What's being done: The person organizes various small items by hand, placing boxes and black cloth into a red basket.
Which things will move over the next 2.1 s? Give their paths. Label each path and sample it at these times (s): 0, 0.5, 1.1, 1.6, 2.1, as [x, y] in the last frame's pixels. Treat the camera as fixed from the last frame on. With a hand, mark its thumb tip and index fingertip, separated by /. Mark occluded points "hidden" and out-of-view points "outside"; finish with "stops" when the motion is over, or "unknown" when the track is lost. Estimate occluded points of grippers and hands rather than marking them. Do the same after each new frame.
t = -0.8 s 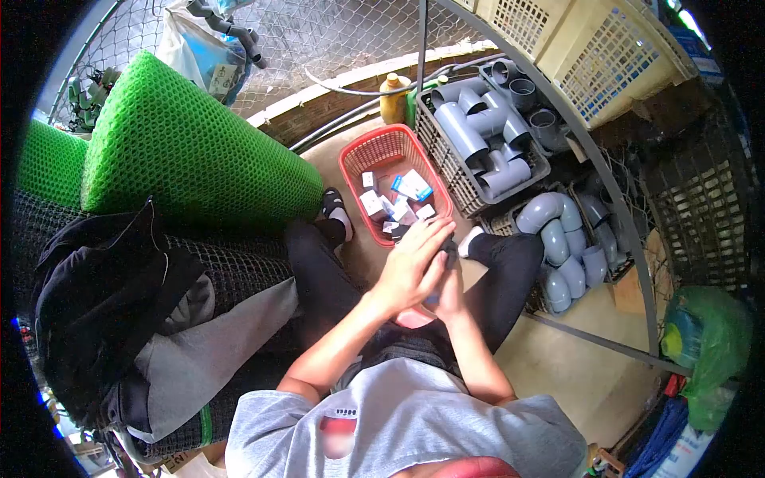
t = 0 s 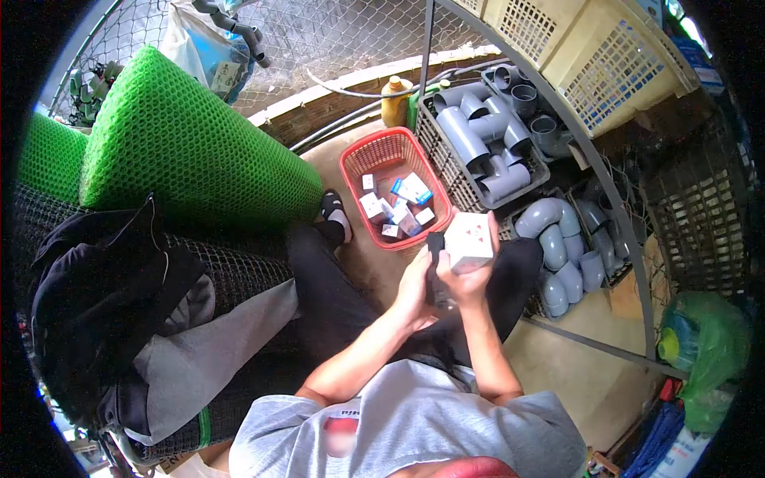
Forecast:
small white and blue box: [470, 240] [490, 238] [437, 256] [402, 205] [410, 195]
black cloth: [436, 257] [443, 272] [408, 266] [398, 225] [405, 222]
left hand: [429, 251]/[445, 242] [439, 269]/[448, 260] [424, 276]/[417, 235] [407, 219]/[399, 203] [412, 211]/[408, 205]
right hand: [436, 256]/[488, 218] [463, 246]/[493, 217] [438, 273]/[445, 248] [455, 254]/[465, 225] [489, 244]/[497, 220]

